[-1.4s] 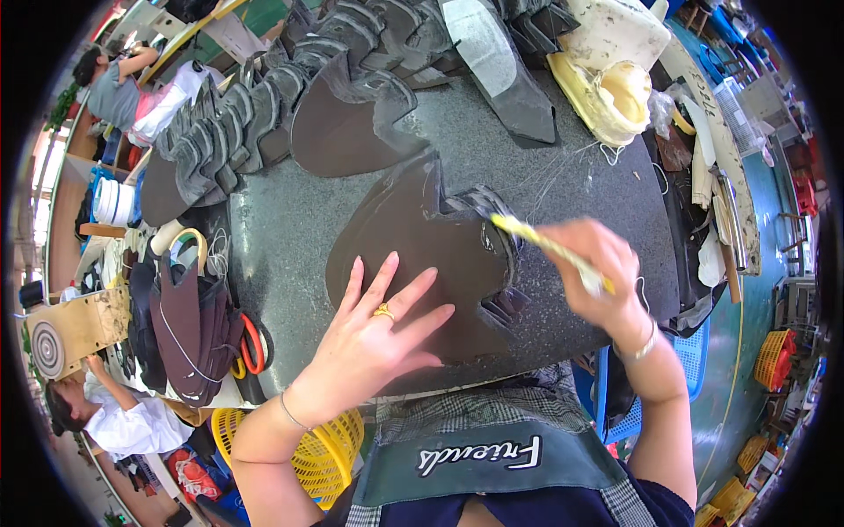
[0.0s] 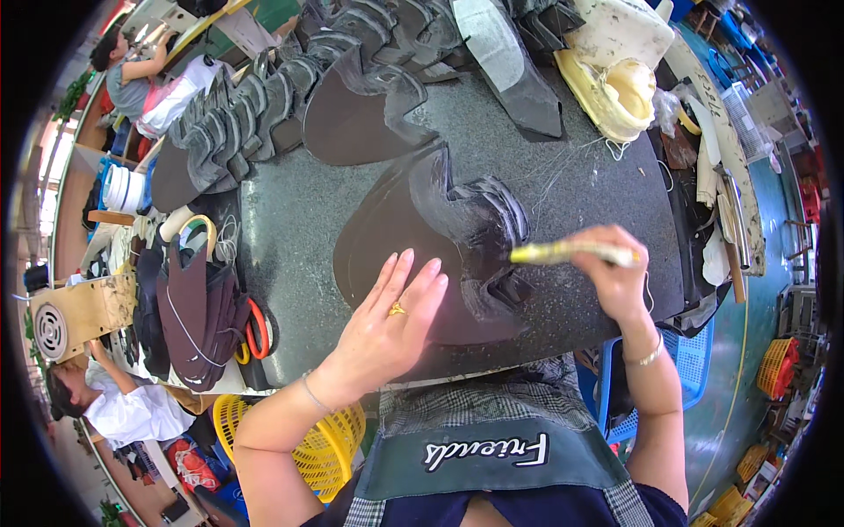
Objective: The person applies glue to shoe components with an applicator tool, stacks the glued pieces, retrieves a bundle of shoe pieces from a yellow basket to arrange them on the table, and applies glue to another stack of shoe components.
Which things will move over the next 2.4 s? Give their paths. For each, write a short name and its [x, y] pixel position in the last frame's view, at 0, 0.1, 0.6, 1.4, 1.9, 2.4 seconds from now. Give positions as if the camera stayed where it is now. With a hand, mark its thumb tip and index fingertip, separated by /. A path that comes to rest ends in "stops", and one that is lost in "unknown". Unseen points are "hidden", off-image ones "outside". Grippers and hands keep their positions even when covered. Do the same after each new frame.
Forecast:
yellow glue brush: [570, 252] [606, 203] [614, 174] [563, 185] [520, 277] [450, 172]
brown leather shoe upper piece: [419, 248] [422, 240] [377, 188] [345, 138] stops
left hand: [424, 330]/[435, 287] [407, 285]/[408, 254] [321, 215]/[325, 206] [418, 357]/[446, 303] [415, 351]/[427, 293] [415, 350]/[433, 295]
right hand: [580, 254]/[585, 245] [596, 214]/[601, 202] [608, 174]/[611, 160] [551, 195]/[554, 185] [526, 291]/[524, 275] [466, 169]/[461, 165]

